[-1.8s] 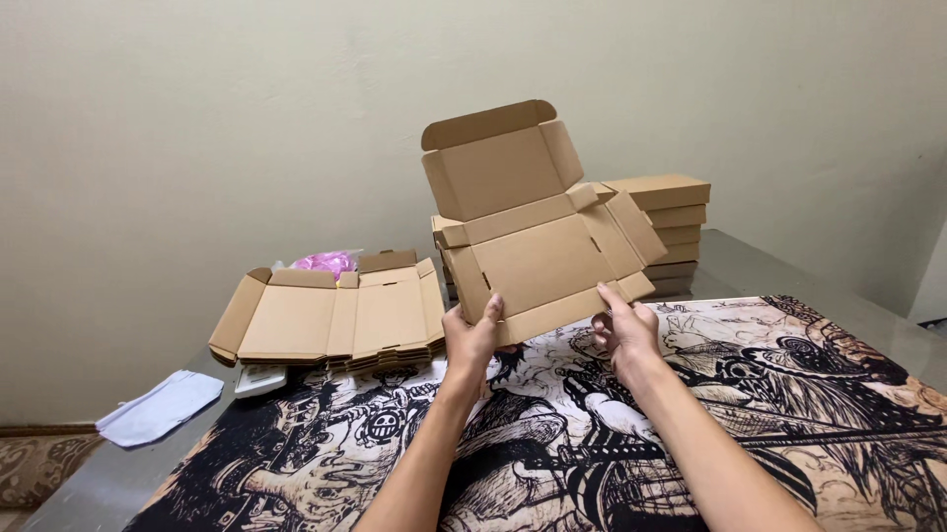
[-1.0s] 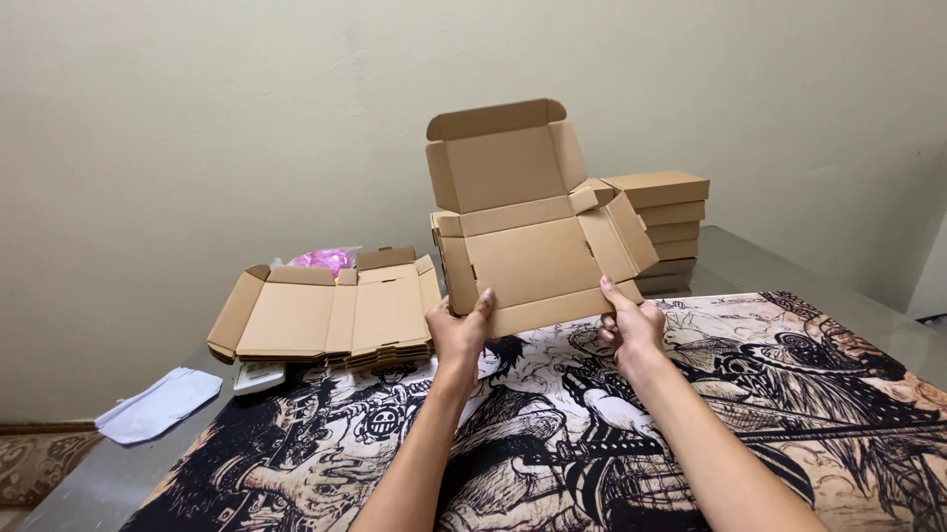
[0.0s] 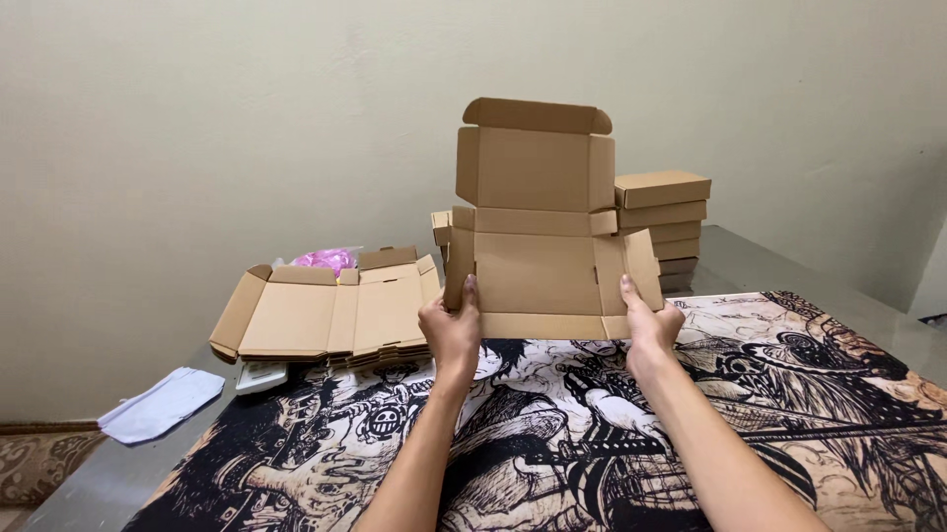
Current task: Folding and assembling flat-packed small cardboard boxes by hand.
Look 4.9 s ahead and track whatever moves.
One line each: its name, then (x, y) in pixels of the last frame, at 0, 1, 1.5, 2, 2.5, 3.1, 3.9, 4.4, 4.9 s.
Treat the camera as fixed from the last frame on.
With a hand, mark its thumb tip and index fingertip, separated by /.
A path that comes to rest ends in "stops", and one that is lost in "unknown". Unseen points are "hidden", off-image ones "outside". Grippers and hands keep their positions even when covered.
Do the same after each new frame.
unfolded brown cardboard box: (539, 233) (556, 234) (561, 233) (552, 247) (568, 313) (569, 316) (583, 299) (472, 255) (491, 264)
left hand: (469, 276)/(477, 295) (470, 278)/(466, 256) (461, 283)/(459, 266) (463, 279)/(468, 283) (467, 282)/(468, 261) (463, 285)/(476, 269) (475, 287)/(481, 278) (428, 285)/(438, 307) (454, 274)/(451, 296)
right hand: (625, 281)/(634, 298) (629, 299)/(650, 296) (635, 294)/(652, 292) (629, 287)/(648, 278) (639, 281)/(645, 275) (636, 269)/(637, 261) (626, 271)/(640, 261) (561, 289)/(569, 287) (593, 281)/(600, 272)

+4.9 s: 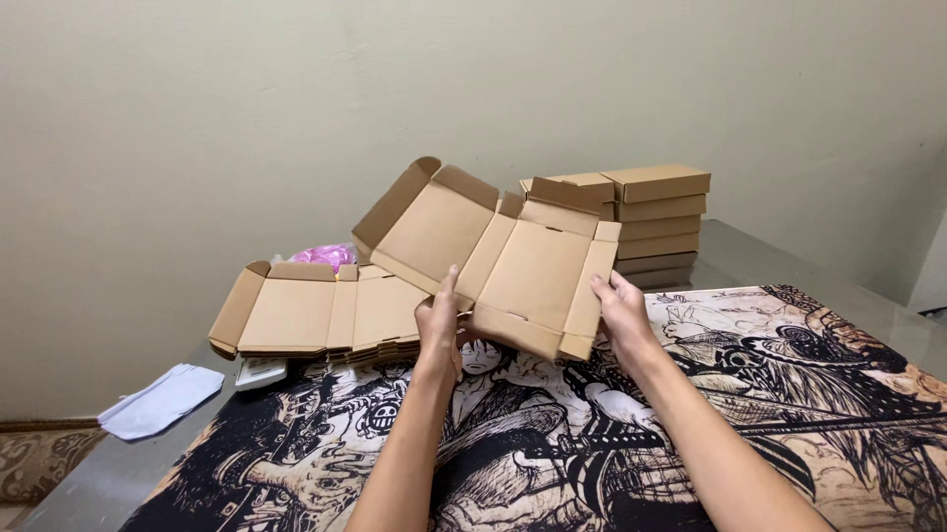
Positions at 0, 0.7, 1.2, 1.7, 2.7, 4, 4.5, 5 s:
unfolded brown cardboard box: (493, 260) (461, 254) (477, 254) (468, 257) (459, 253) (466, 243) (488, 257) (507, 268)
left hand: (456, 270)/(453, 293) (439, 279)/(438, 299) (491, 293)/(480, 307) (471, 284)/(458, 300) (464, 281)/(456, 294) (469, 282)/(462, 293) (482, 277)/(471, 286) (484, 285)/(470, 296)
right hand: (596, 277)/(603, 268) (571, 285)/(581, 249) (587, 288)/(599, 249) (579, 288)/(589, 252) (579, 292)/(576, 263) (583, 272)/(587, 277) (595, 275)/(610, 273) (604, 293)/(615, 270)

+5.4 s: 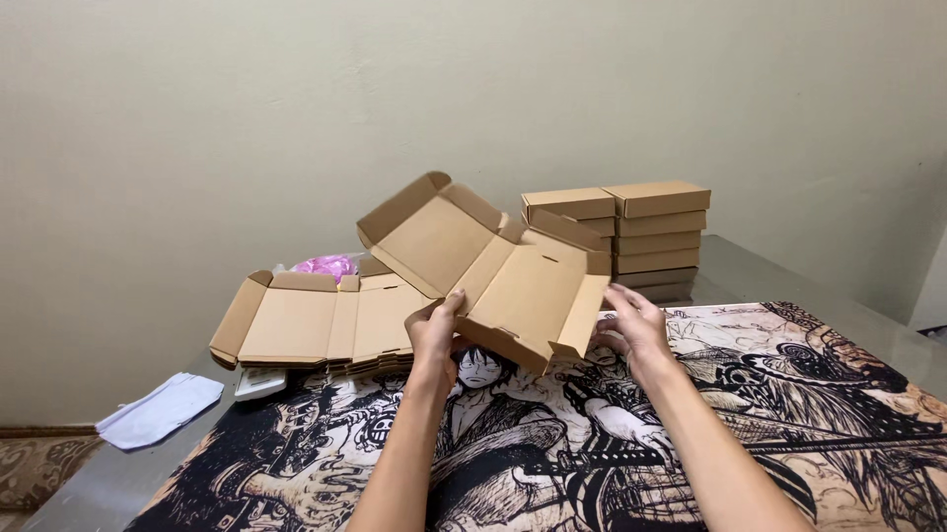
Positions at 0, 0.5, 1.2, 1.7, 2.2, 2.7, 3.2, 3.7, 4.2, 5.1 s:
unfolded brown cardboard box: (490, 275) (518, 263) (503, 275) (521, 259) (505, 255) (471, 254) (484, 261) (510, 282) (503, 281) (501, 280)
left hand: (465, 290)/(459, 301) (499, 298)/(499, 313) (477, 282)/(479, 299) (532, 320)/(522, 310) (526, 327)/(515, 314) (491, 320)/(478, 315) (489, 306)/(469, 293) (466, 309)/(462, 279) (460, 311)/(446, 273) (449, 300)/(449, 253)
right hand: (605, 289)/(613, 286) (600, 286)/(609, 280) (618, 287)/(619, 286) (629, 283)/(629, 285) (624, 278)/(629, 276) (579, 279)/(578, 281) (575, 288)/(578, 293) (674, 271)/(627, 286) (601, 282)/(596, 289) (604, 294)/(597, 305)

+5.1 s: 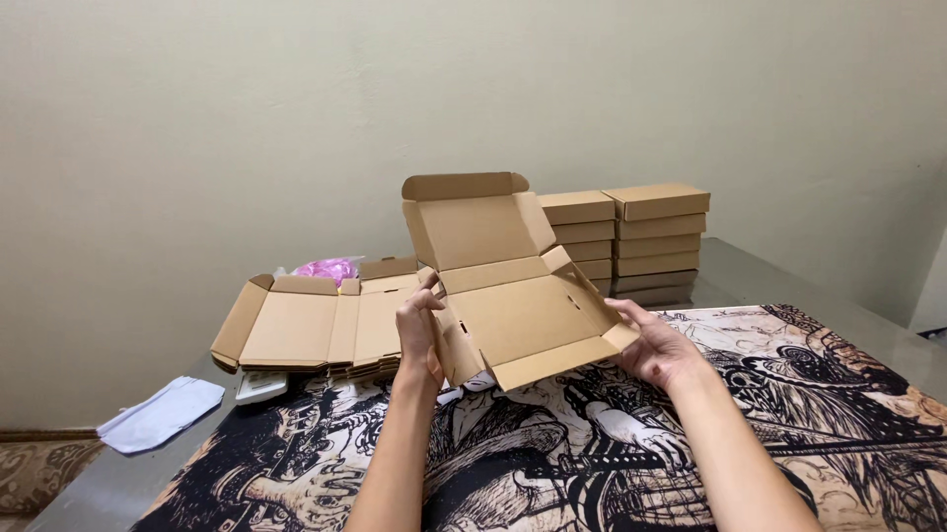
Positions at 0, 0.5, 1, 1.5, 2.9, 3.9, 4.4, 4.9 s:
unfolded brown cardboard box: (503, 285) (504, 286) (507, 288) (547, 245) (546, 250) (525, 266) (530, 330) (543, 334)
left hand: (450, 306)/(450, 257) (429, 309)/(436, 266) (423, 300)/(431, 276) (510, 301)/(485, 301) (511, 323)/(502, 318) (404, 284)/(435, 302) (482, 339)/(469, 315) (498, 322)/(485, 299)
right hand: (607, 299)/(600, 310) (596, 298)/(593, 298) (602, 320)/(597, 296) (617, 292)/(624, 281) (604, 285)/(621, 285) (635, 284)/(636, 284) (636, 311)/(627, 292) (590, 314)/(591, 295)

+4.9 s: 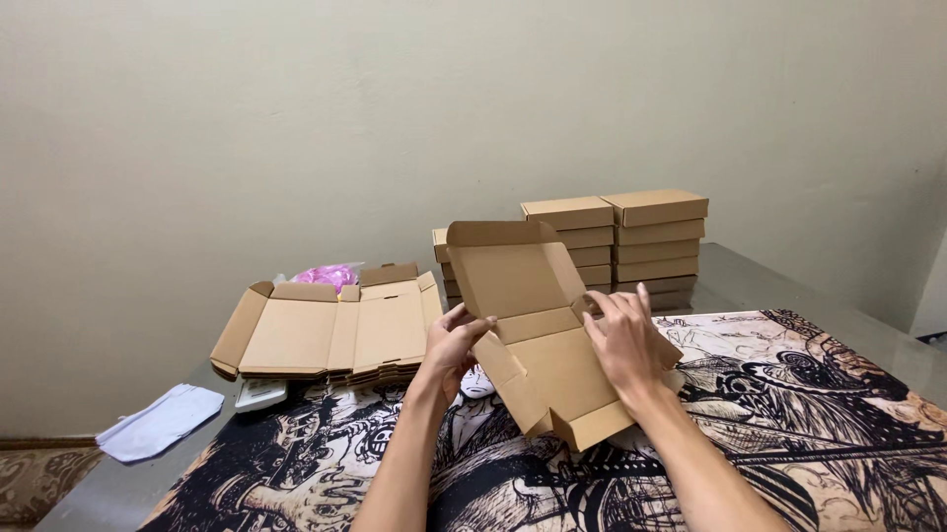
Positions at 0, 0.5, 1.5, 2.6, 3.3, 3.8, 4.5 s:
unfolded brown cardboard box: (542, 335) (559, 329) (552, 352) (553, 361) (564, 382) stops
left hand: (497, 324)/(484, 301) (499, 303)/(505, 291) (493, 362)/(501, 337) (516, 351)/(513, 338) (502, 327)/(495, 328) (473, 293)/(485, 296) (490, 298)/(501, 311)
right hand: (588, 316)/(589, 297) (611, 315)/(606, 285) (591, 348)/(575, 328) (589, 358)/(589, 361) (601, 327)/(601, 299) (597, 332)/(584, 307) (606, 329)/(593, 301)

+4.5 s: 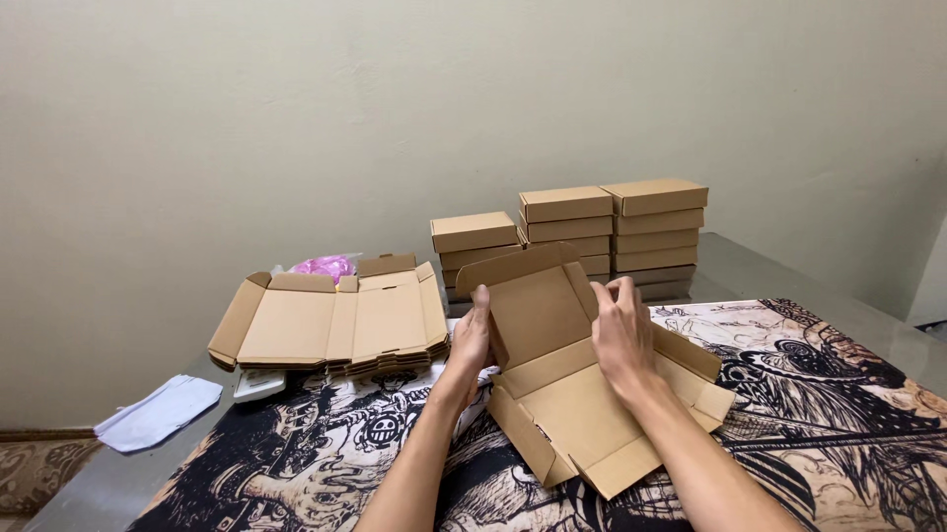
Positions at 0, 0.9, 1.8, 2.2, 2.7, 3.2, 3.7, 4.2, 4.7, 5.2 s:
unfolded brown cardboard box: (562, 372) (561, 377) (564, 373) (554, 379) (538, 371) (556, 392) (556, 402) (559, 399) stops
left hand: (489, 288)/(501, 301) (469, 283)/(475, 296) (499, 277)/(505, 287) (461, 286)/(462, 327) (426, 288)/(445, 312) (460, 287)/(474, 310) (452, 285)/(459, 299) (482, 271)/(486, 284) (489, 278)/(489, 289) (490, 285)/(492, 294)
right hand: (605, 319)/(593, 291) (587, 338)/(574, 351) (589, 338)/(583, 341) (583, 320)/(562, 311) (576, 307)/(560, 290) (546, 297)/(546, 270) (572, 297)/(579, 265) (576, 291)/(584, 254) (577, 286)/(578, 246) (598, 274)/(596, 245)

